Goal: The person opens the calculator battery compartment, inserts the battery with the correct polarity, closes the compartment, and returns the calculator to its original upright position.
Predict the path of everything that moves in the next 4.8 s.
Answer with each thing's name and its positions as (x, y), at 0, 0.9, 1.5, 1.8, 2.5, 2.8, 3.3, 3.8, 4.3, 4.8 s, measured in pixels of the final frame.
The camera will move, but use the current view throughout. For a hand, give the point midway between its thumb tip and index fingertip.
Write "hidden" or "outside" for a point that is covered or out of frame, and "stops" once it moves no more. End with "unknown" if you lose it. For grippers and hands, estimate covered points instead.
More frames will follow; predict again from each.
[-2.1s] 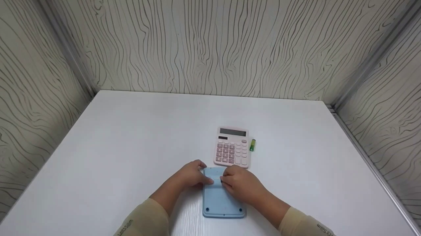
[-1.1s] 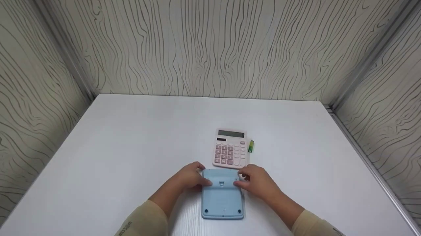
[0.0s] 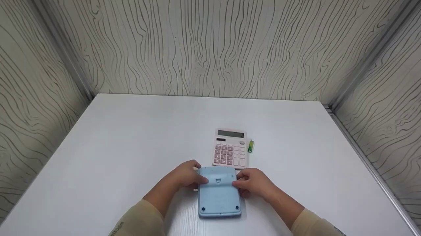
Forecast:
light blue calculator: (219, 192) (220, 162) (219, 164) (218, 164) (214, 157) (213, 155) (215, 156) (216, 154) (218, 151) (213, 144)
left hand: (210, 180) (209, 156) (216, 153) (214, 153) (211, 148) (207, 146) (207, 145) (204, 145) (205, 147) (204, 153)
right hand: (237, 188) (235, 157) (223, 157) (219, 158) (232, 158) (229, 164) (229, 164) (235, 161) (240, 154) (238, 147)

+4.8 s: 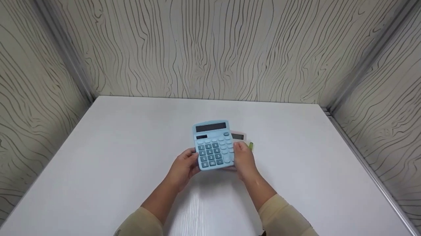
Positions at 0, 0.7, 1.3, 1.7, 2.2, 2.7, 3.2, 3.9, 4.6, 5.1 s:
light blue calculator: (214, 146) (193, 142) (187, 148) stops
left hand: (205, 155) (184, 154) (177, 158) (176, 159) (174, 160) (171, 158) (181, 147) (218, 151) (221, 156) (221, 160)
right hand: (238, 148) (214, 154) (205, 164) (204, 164) (204, 166) (208, 164) (227, 155) (250, 159) stops

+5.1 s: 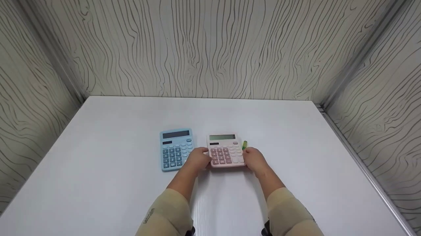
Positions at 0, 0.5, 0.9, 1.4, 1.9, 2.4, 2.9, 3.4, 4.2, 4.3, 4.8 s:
pink calculator: (225, 150) (224, 145) (223, 142) (221, 141) (216, 146) (217, 146) (219, 146) (220, 145) (218, 144) stops
left hand: (215, 159) (214, 155) (216, 152) (208, 140) (206, 140) (210, 142) (214, 140) stops
right hand: (247, 159) (246, 153) (245, 149) (243, 148) (239, 149) (231, 148) (231, 151) (228, 152) (224, 148) (223, 149) (220, 150)

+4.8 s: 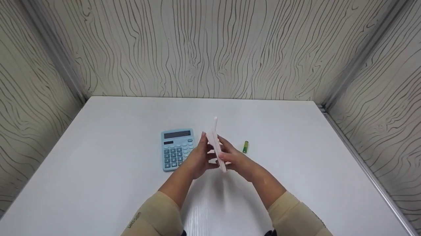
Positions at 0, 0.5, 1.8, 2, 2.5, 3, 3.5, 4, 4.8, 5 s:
pink calculator: (216, 145) (216, 145) (224, 159) (224, 163) (224, 172) stops
pink battery cover: hidden hidden (224, 149) (224, 152) (225, 160) (224, 162) stops
left hand: (217, 140) (214, 141) (215, 157) (215, 161) (215, 170) (215, 174) (215, 177) (216, 174) stops
right hand: (222, 150) (221, 150) (239, 160) (240, 163) (241, 170) (240, 172) (239, 169) (230, 167) stops

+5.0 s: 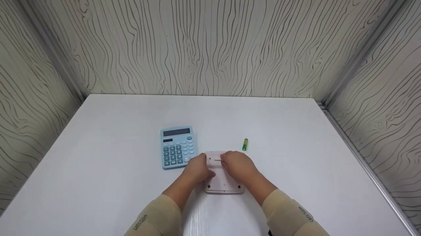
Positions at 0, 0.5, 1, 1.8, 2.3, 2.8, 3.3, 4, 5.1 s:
pink battery cover: (220, 158) (220, 155) (223, 152) (242, 153) (244, 157) (243, 159) stops
right hand: (227, 165) (229, 166) (231, 161) (250, 159) (252, 165) (249, 167) (252, 161) (250, 148) (248, 150)

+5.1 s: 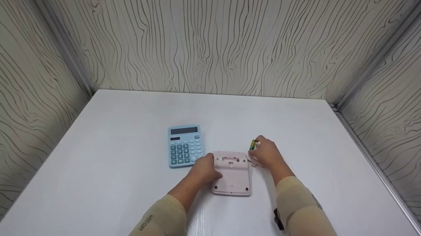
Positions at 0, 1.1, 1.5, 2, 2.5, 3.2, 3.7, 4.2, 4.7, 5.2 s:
green battery: (253, 145) (253, 139) (250, 143) (242, 147) (234, 149) (227, 156) (225, 158) (225, 159) hidden hidden
right hand: (257, 152) (255, 146) (253, 148) (247, 153) (238, 157) (231, 164) (227, 164) (227, 165) stops

